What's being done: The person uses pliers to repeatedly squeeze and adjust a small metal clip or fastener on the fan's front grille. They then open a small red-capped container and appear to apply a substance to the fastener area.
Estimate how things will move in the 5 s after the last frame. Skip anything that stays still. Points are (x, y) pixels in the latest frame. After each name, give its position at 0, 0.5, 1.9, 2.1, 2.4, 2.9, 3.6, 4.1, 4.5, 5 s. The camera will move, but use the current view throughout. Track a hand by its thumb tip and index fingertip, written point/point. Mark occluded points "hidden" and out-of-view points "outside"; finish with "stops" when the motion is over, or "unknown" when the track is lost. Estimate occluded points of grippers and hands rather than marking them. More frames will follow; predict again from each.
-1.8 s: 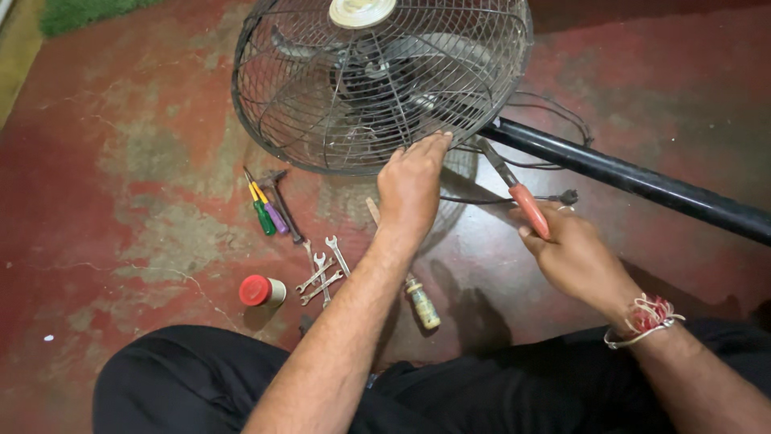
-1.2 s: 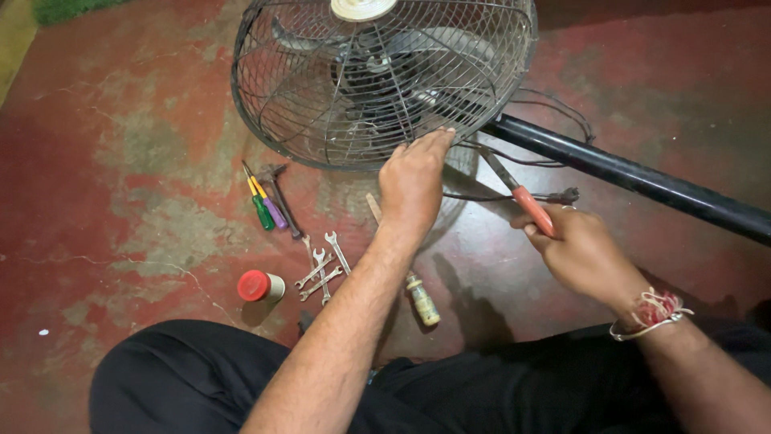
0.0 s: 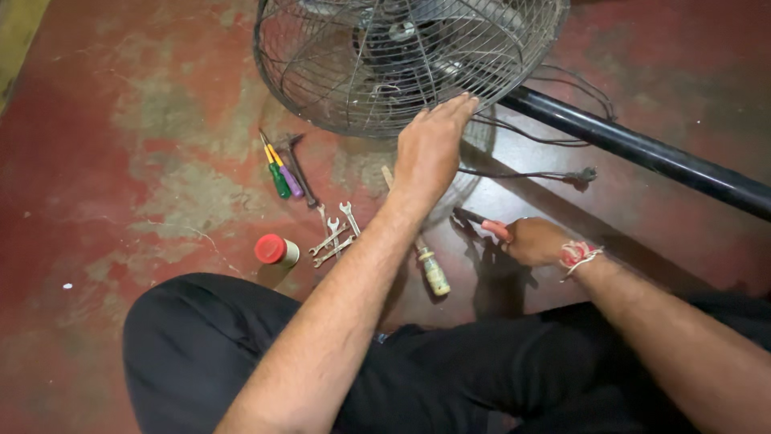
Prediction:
red-handled pliers: (489, 225) (477, 233) (418, 215) (424, 223) stops
small white plastic jar: (284, 252) (284, 252) (284, 252) (284, 252) (296, 239) (357, 226) (386, 228) stops
red jar cap: (270, 248) (270, 248) (270, 248) (270, 248) (299, 236) (346, 215) (374, 221) (373, 222) (371, 222) (365, 223)
left hand: (450, 126)/(473, 98) (395, 193)/(395, 173) (308, 188)/(307, 189) (270, 214)/(265, 209) (297, 239)/(290, 234) (349, 228)/(339, 208) (374, 226)/(373, 208) (373, 237)/(366, 208) (371, 233)/(368, 208) (369, 243)/(363, 210)
right hand: (503, 247)/(511, 246) (492, 250)/(475, 241) (413, 234)/(427, 211) (350, 239)/(358, 212) (288, 257)/(288, 230) (335, 236)/(349, 209) (369, 237)/(383, 215) (362, 238)/(376, 220) (361, 237)/(375, 223) (360, 240)/(376, 227)

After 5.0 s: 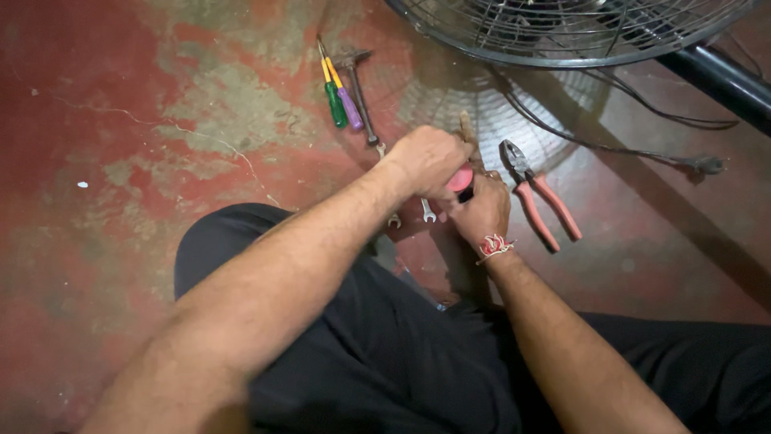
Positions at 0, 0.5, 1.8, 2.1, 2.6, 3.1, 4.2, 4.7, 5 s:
small white plastic jar: (464, 192) (464, 190) (459, 188) (469, 175) (487, 173) (494, 177) stops
red jar cap: (459, 180) (463, 174) (454, 162) (418, 136) (360, 113) (327, 142) (309, 159) (316, 156) (316, 156)
left hand: (452, 204)/(451, 163) (457, 187)/(441, 160) (470, 173)/(430, 161) (425, 147)/(392, 132) (367, 134)/(355, 97) (323, 159)/(323, 130) (317, 177)/(301, 147) (299, 143)/(294, 140) (303, 142)/(291, 138)
right hand: (438, 197)/(460, 186) (436, 193)/(460, 186) (432, 194)/(452, 176) (445, 186)/(467, 170) (455, 177)/(508, 141) (446, 170)/(447, 149) (310, 149)/(303, 142) (434, 149)/(436, 142) (457, 160)/(458, 158)

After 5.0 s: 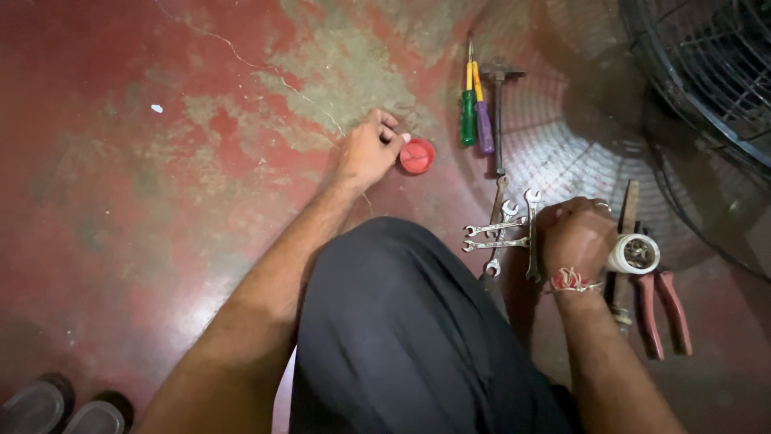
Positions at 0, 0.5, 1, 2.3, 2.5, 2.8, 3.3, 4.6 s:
small white plastic jar: (631, 254) (631, 254) (631, 254) (631, 254) (631, 254) (631, 254) hidden (357, 133)
red jar cap: (417, 156) (423, 157) (429, 159) (427, 151) (426, 147) (425, 152) (418, 150) (439, 151)
left hand: (404, 137)/(391, 126) (422, 169)/(412, 141) (409, 142)/(402, 122) (401, 118)/(406, 107) (409, 126)/(407, 117) (414, 148)/(419, 133) (418, 177)/(412, 124) (370, 153)/(345, 129)
right hand: (563, 213)/(565, 211) (515, 173)/(515, 170) (442, 159)/(444, 140) (414, 169)/(440, 135) (413, 166)/(440, 131) (416, 170)/(447, 133) (579, 236)/(635, 196) (427, 182)/(450, 130)

